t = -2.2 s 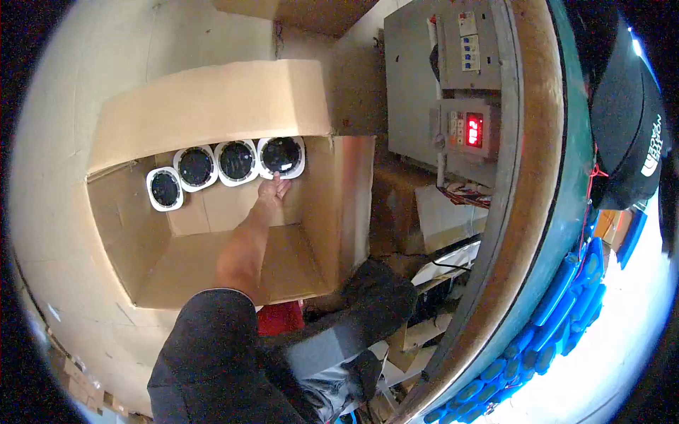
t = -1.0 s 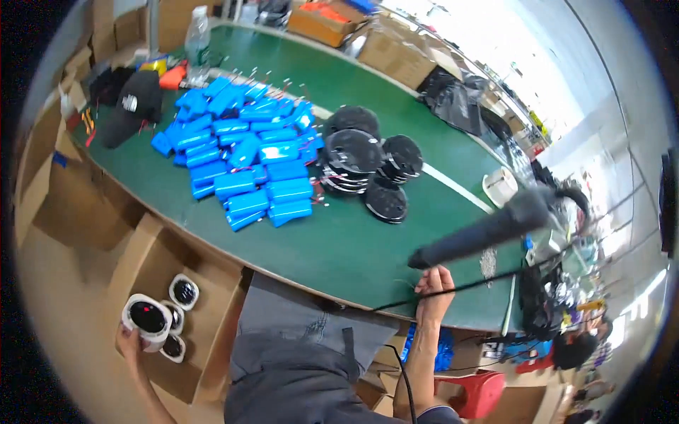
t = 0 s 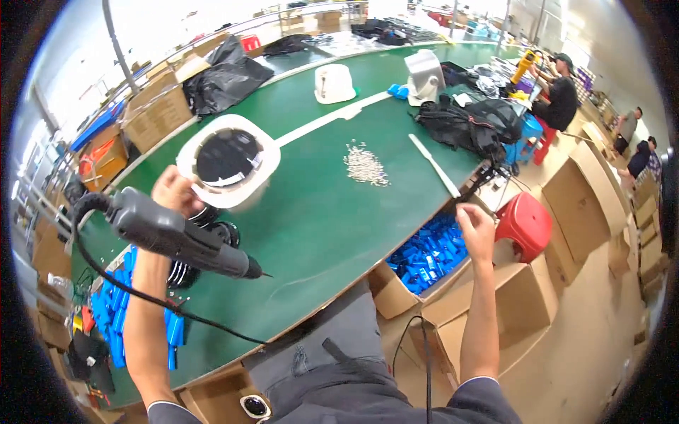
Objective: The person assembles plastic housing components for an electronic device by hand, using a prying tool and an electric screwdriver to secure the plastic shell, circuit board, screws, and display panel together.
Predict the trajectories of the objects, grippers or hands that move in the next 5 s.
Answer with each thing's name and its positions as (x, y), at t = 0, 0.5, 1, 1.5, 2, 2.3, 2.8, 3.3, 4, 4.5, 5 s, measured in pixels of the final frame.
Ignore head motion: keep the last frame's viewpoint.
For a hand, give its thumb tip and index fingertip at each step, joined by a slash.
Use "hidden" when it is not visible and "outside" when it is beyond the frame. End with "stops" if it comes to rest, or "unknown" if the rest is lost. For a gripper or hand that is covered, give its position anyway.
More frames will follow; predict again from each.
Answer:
white plastic housing: (229, 162) (311, 222) (311, 224) (311, 223) (311, 224) (309, 225) (309, 225) (307, 225) (308, 225) (309, 230) (315, 227)
round black display cover: (228, 158) (310, 220) (313, 221) (320, 220) (322, 222) (321, 222) (319, 222) (319, 224) (320, 223) (318, 229) (327, 225)
pale plastic prying tool: (435, 165) (433, 144) (390, 219) (381, 235) (378, 236) (382, 236) (374, 235) (381, 228) (382, 229) (359, 234) (388, 239)
left hand: (191, 173)/(191, 171) (273, 238)/(271, 247) (311, 240)/(317, 197) (328, 247)/(335, 198) (330, 245)/(335, 197) (330, 245)/(332, 196) (327, 247)/(331, 196) (327, 248)/(330, 196) (330, 247)/(335, 197) (327, 256)/(327, 194) (334, 251)/(340, 200)
right hand: (460, 210)/(458, 208) (448, 163)/(454, 163) (439, 233)/(432, 228) (435, 253)/(422, 240) (426, 267)/(417, 249) (431, 260)/(423, 247) (418, 254)/(415, 254) (429, 241)/(436, 249) (429, 243)/(436, 246) (401, 248)/(408, 250) (440, 253)/(452, 257)

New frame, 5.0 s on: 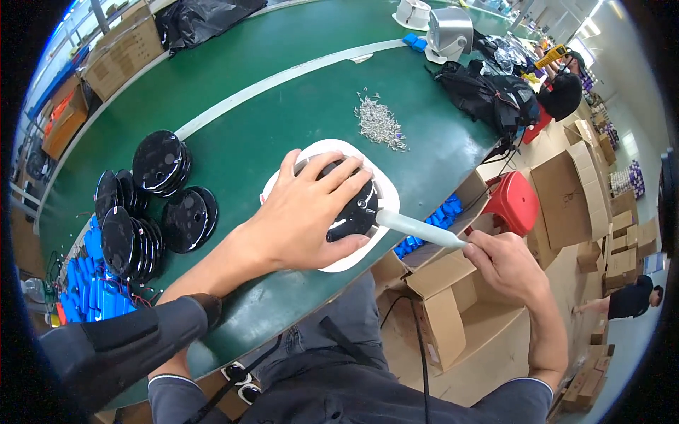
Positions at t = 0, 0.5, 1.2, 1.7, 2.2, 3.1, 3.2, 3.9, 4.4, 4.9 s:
white plastic housing: (331, 206) (330, 206) (325, 202) (327, 202) (324, 204) (329, 208) (330, 208) (342, 200) (337, 198) (339, 192)
pale plastic prying tool: (423, 230) (420, 231) (413, 230) (417, 211) (414, 203) (410, 217) (410, 217) (418, 235) (433, 252) (416, 239)
left hand: (354, 239)/(368, 173) (361, 242)/(377, 180) (360, 231)/(369, 176) (357, 231)/(370, 171) (359, 232)/(369, 164) (360, 239)/(376, 175) (359, 239)/(375, 174) (371, 235)/(380, 176) (374, 231)/(379, 179) (375, 227)/(376, 165)
right hand: (471, 248)/(482, 254) (464, 252)/(475, 255) (450, 257)/(462, 260) (448, 236)/(459, 241) (451, 222)/(461, 230) (440, 227)/(448, 234) (439, 227)/(446, 235) (440, 261)/(451, 266) (437, 252)/(448, 282) (443, 271)/(450, 278)

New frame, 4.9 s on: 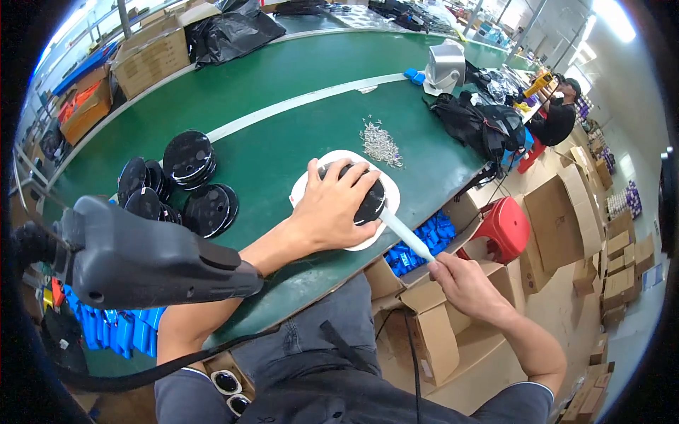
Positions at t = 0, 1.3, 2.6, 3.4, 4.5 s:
white plastic housing: (346, 200) (355, 214) stops
round black display cover: (359, 196) (367, 211) (259, 149) (209, 205) hidden
pale plastic prying tool: (411, 237) (411, 259) (462, 165) (448, 135) (450, 140)
corded electric screwdriver: (149, 262) (149, 262) (149, 262) (149, 262) (159, 228)
left hand: (376, 225)/(379, 174) (361, 258)/(379, 191) (224, 129)/(245, 129) (218, 219)/(215, 187) (203, 188)/(233, 156)
right hand: (434, 264)/(441, 273) (433, 285)/(440, 291) (471, 182)/(475, 187) (460, 150)/(465, 142) (199, 278)/(208, 137)

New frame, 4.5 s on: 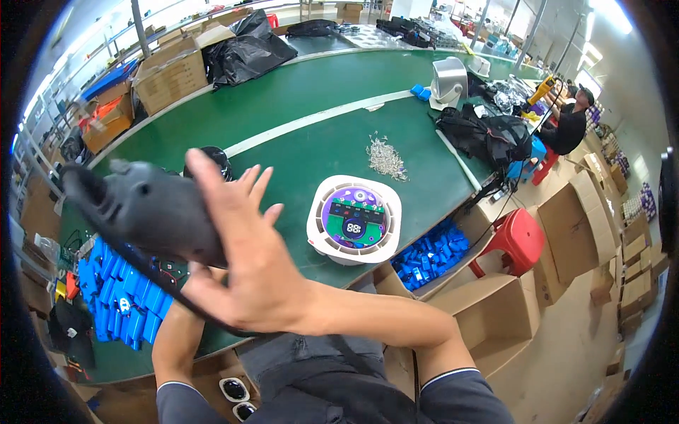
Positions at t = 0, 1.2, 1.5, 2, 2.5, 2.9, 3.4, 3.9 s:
white plastic housing: (354, 220) (323, 225) stops
corded electric screwdriver: (170, 217) (386, 148) (373, 146) (374, 145) (370, 135) (373, 140) (386, 147) (419, 163)
left hand: (213, 199)/(240, 171) (353, 269)/(324, 191) (353, 270)/(325, 191) (353, 271)/(326, 192) (353, 270)/(324, 192) (350, 259)/(323, 197) (345, 249)/(332, 201) (347, 225)/(352, 218)
right hand: (200, 263)/(207, 147) (356, 154)/(372, 110) (355, 147)/(371, 107) (357, 148)/(370, 114) (353, 140)/(364, 124) (356, 145)/(369, 124) (380, 148)/(392, 110) (404, 172)/(419, 127)

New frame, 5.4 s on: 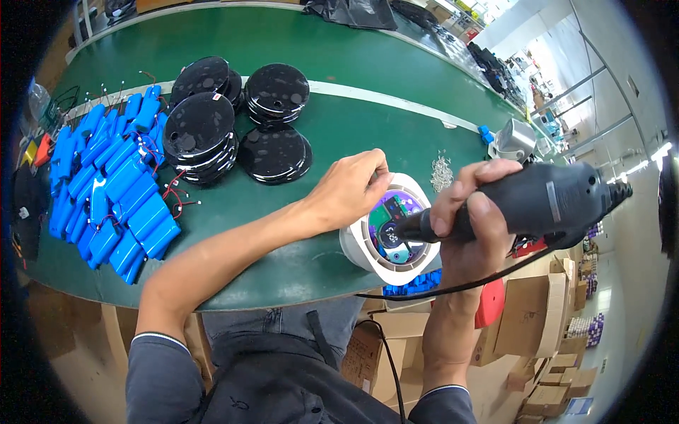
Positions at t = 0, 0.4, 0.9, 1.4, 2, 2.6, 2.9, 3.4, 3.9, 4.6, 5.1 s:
white plastic housing: (390, 229) (390, 229) (398, 230) (405, 232) (405, 232) (405, 228) (400, 229) (408, 231) (399, 224) (410, 234) (409, 235)
corded electric screwdriver: (509, 207) (516, 202) (549, 223) (583, 252) (581, 271) (400, 304) (201, 303) (331, 184) stops
green circuit board with display: (394, 227) (394, 227) (394, 227) (394, 227) (394, 227) (394, 227) (398, 230) (405, 234) (417, 211) (436, 212) (443, 213)
blue battery pack: hidden hidden hidden hidden hidden hidden hidden hidden (393, 228) (419, 229) (433, 264)
left hand: (389, 177)/(379, 176) (387, 176)/(378, 174) (380, 223)/(404, 210) (434, 188)/(435, 188) (438, 170)/(440, 164) (354, 230)/(418, 205) (354, 226)/(415, 210) (360, 229)/(425, 213) (386, 197)/(408, 190) (423, 202)/(418, 189) (421, 206)/(422, 198)
right hand: (477, 196)/(491, 165) (462, 187)/(483, 167) (533, 204)/(548, 179) (573, 235)/(583, 213) (537, 266)/(557, 242) (368, 388)/(399, 293) (338, 334)/(367, 254) (432, 264)/(441, 245) (399, 254)/(424, 214) (425, 213)/(433, 216) (461, 213)/(446, 223)

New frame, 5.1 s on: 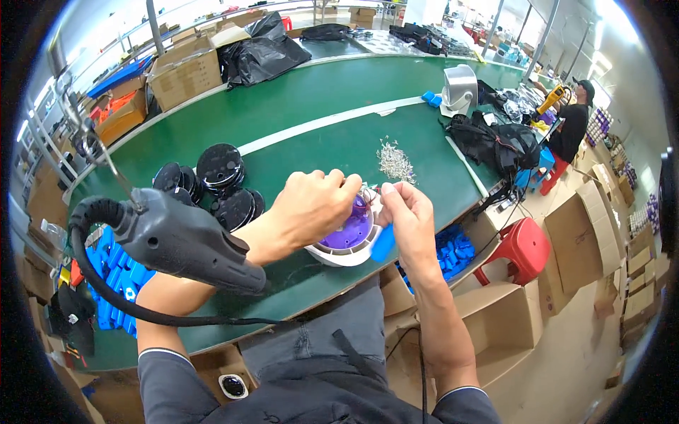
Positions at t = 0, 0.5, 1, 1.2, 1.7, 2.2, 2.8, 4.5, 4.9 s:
white plastic housing: (344, 227) (355, 223) (365, 220) (362, 227) (362, 227) (362, 227) (362, 227) (334, 220) (315, 222)
green circuit board with display: (363, 194) (386, 191) (361, 199) (361, 227) (361, 227) (361, 227) (361, 227) hidden hidden
blue battery pack: (384, 243) (412, 256) (420, 207) (362, 181) (137, 250) (140, 250) hidden hidden hidden
left hand: (349, 198)/(343, 191) (368, 196)/(361, 194) (366, 216)/(353, 178) (367, 206)/(361, 163) (130, 251)/(130, 251) (127, 251)/(124, 250) (279, 238)/(285, 199) (294, 204)/(314, 213) (276, 218)/(267, 206)
right hand: (386, 185)/(379, 201) (407, 196)/(405, 216) (423, 133)/(420, 157) (378, 112)/(366, 130) (381, 170)/(372, 147) (419, 196)/(412, 178) (409, 197)/(405, 181) (382, 192)/(377, 191) (331, 231)/(335, 184)

